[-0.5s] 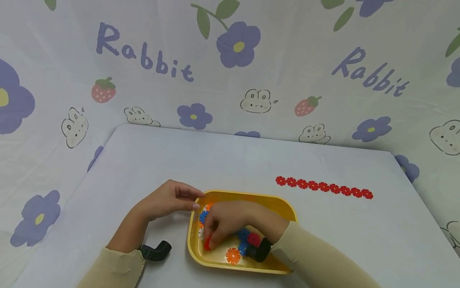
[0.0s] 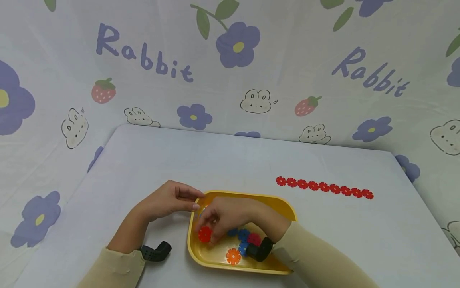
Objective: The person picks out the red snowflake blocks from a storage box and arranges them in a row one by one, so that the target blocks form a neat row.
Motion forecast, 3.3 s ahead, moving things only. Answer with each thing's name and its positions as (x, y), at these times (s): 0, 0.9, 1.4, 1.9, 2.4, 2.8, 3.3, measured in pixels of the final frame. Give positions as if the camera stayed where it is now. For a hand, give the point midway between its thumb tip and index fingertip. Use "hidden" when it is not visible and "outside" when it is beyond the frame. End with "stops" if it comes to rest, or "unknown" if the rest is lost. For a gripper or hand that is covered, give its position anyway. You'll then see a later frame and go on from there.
red snowflake block: (205, 234) (264, 164) (277, 177) (270, 180) stops
right hand: (209, 229) (261, 164) (273, 173) (268, 177) stops

